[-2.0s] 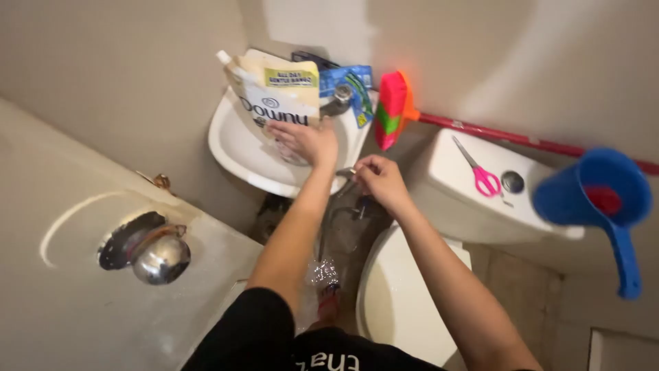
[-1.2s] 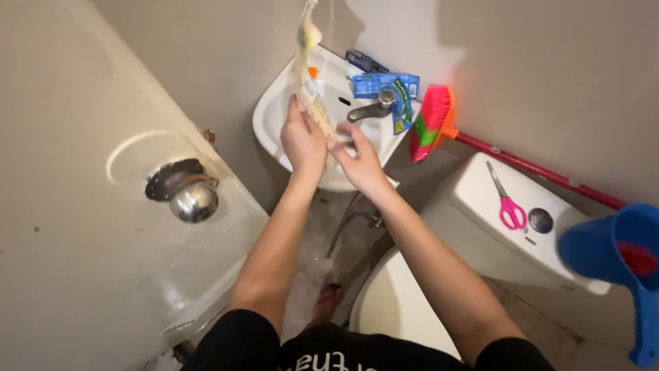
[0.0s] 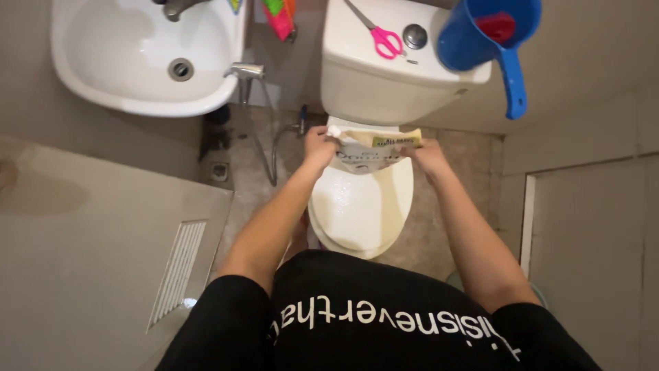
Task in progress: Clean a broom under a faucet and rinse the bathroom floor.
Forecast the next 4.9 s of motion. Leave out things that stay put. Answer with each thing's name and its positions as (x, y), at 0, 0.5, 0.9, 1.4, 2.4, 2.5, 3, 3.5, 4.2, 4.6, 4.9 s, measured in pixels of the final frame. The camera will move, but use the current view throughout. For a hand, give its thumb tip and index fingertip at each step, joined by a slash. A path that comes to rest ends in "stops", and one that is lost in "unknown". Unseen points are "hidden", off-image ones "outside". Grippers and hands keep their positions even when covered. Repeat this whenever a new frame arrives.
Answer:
light blue empty sachets: outside outside outside outside outside outside outside outside (342, 32) (341, 44) (339, 46)
blue-green Palmolive sachet: (236, 5) (236, 5) (236, 5) outside outside outside outside outside (408, 26) (402, 24) (397, 30)
dark navy sachet: outside outside outside outside outside outside outside outside (423, 36) (417, 28) (417, 47)
left hand: (339, 141)/(327, 126) (345, 130)/(336, 108) (253, 58)/(251, 37) (179, 15)/(180, 9) outside outside (71, 20)/(54, 21) outside (324, 32)/outside (330, 41)/outside (332, 35)/(322, 8)
right hand: (399, 151)/(398, 144) (414, 113)/(428, 89) (267, 34)/(268, 15) outside outside outside outside outside (415, 30)/(423, 35) (404, 30)/(420, 18) (343, 59)/(346, 57)

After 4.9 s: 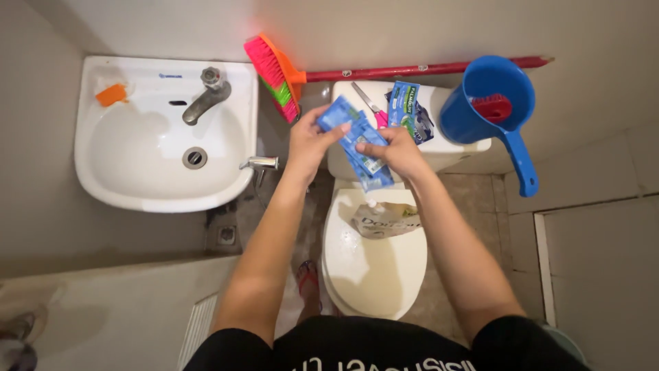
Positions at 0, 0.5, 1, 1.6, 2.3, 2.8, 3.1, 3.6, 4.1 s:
light blue empty sachets: (355, 142) (337, 153) (319, 155) (271, 242) outside outside outside outside hidden
left hand: (347, 131)/(335, 107) (335, 150)/(340, 148) (314, 149)/(322, 146) (276, 239)/(266, 220) outside outside outside outside outside
right hand: (358, 150)/(360, 146) (345, 176)/(345, 168) (340, 199)/(340, 196) (286, 230)/(286, 229) outside outside outside outside unknown

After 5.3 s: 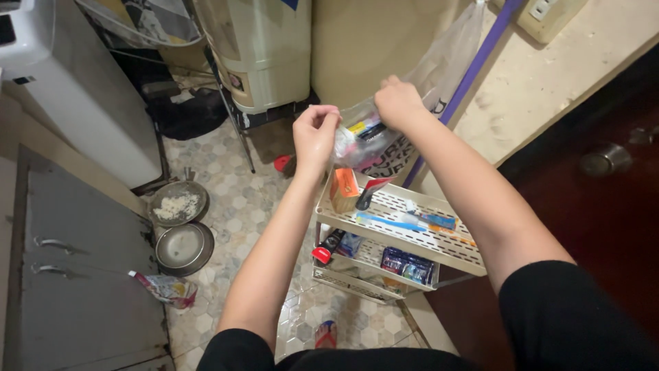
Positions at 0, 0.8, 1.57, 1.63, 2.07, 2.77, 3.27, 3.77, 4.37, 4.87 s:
clear printed plastic bag: (386, 134) (349, 151) stops
brown stick broom: hidden hidden (301, 150) (301, 150) (301, 150) (309, 139) (309, 161) (269, 184) (267, 252) (327, 347)
left hand: (335, 112)/(337, 110) (284, 257)/(285, 253) (194, 230)/(195, 227) (190, 223)/(190, 222) (219, 185)/(215, 179) (289, 145)/(286, 136) (292, 164)/(295, 160) (268, 192)/(276, 186) (261, 261)/(270, 256) (315, 358)/(338, 353)
right hand: (385, 107)/(386, 105) (325, 289)/(340, 289) (198, 237)/(197, 233) (191, 231)/(192, 227) (228, 201)/(231, 201) (321, 135)/(320, 128) (315, 163)/(320, 158) (263, 195)/(266, 199) (268, 252)/(263, 266) (337, 338)/(324, 331)

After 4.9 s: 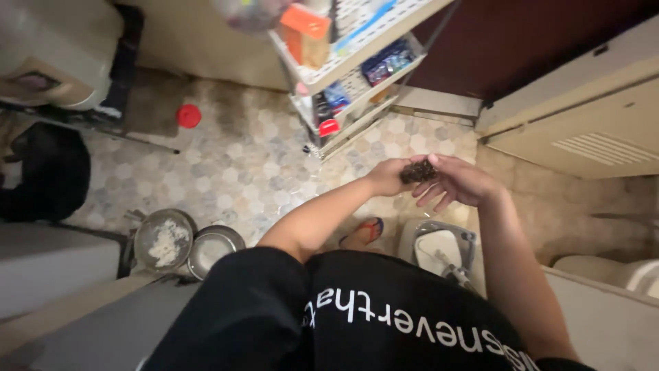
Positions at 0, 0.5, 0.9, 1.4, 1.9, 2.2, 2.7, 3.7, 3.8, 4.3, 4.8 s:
brown stick broom: (417, 172) (514, 136) (579, 138) (643, 124) outside outside outside outside outside outside outside
left hand: (420, 186)/(429, 166) (515, 145)/(513, 144) (582, 138)/(579, 143) (655, 127)/(646, 128) outside outside outside outside outside outside outside
right hand: (436, 153)/(413, 163) (557, 129)/(533, 126) (647, 124)/(615, 121) outside outside outside outside outside outside outside outside

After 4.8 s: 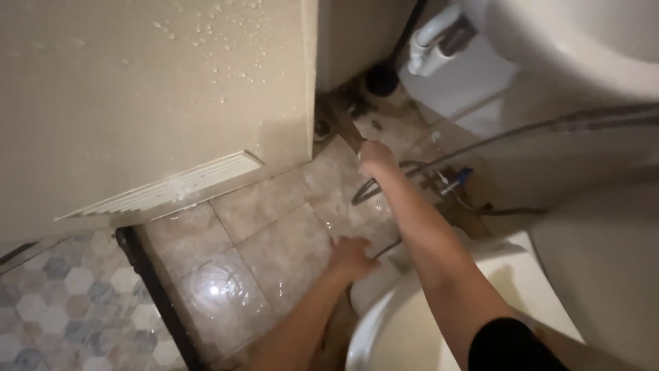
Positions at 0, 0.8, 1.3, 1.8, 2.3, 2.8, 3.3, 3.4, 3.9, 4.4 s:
brown stick broom: (350, 134) (349, 150) (349, 151) (341, 156) (346, 136) (357, 116) (333, 117) (337, 122) (360, 109) (340, 119)
dark clump of hair and debris: (357, 105) (357, 105) (357, 105) (357, 105) (349, 106) (345, 126) (337, 136) (337, 139) (347, 136) (333, 138)
left hand: (378, 266)/(368, 241) (330, 205)/(316, 182) (302, 172)/(268, 143) (293, 163)/(266, 134) (282, 150)/(263, 119) stops
right hand: (362, 166)/(365, 156) (362, 181)/(364, 180) (364, 189)/(367, 187) (355, 192)/(358, 187) (356, 165)/(357, 165) (370, 147)/(374, 139) (350, 142)/(352, 139) (353, 149)/(357, 144) (375, 129)/(378, 128) (359, 140)/(363, 141)

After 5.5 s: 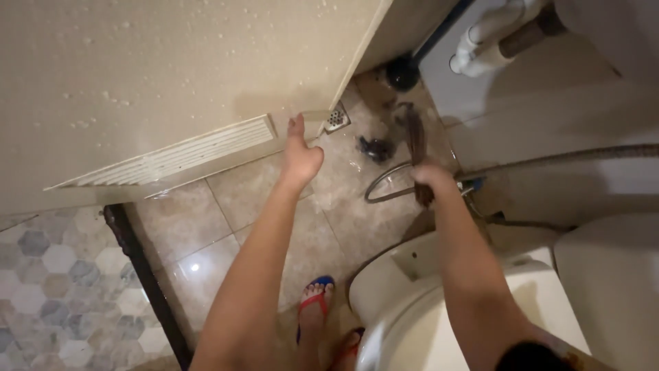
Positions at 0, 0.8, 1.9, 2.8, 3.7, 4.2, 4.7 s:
brown stick broom: (418, 153) (412, 143) (357, 223) (310, 288) (304, 311) (302, 302) (312, 295)
dark clump of hair and debris: (375, 149) (375, 149) (321, 226) (257, 282) (253, 269) stops
left hand: (313, 150)/(297, 114) (308, 168)/(296, 124) (320, 291)/(306, 261) (292, 357)/(277, 331) (308, 311)/(305, 312) (298, 302)/(305, 299) (297, 287)/(300, 286)
right hand: (406, 182)/(411, 177) (415, 167)/(419, 162) (368, 248)/(371, 241) (315, 315)/(315, 299) (312, 328)/(311, 329) (295, 299)/(299, 300) (305, 278)/(311, 278)

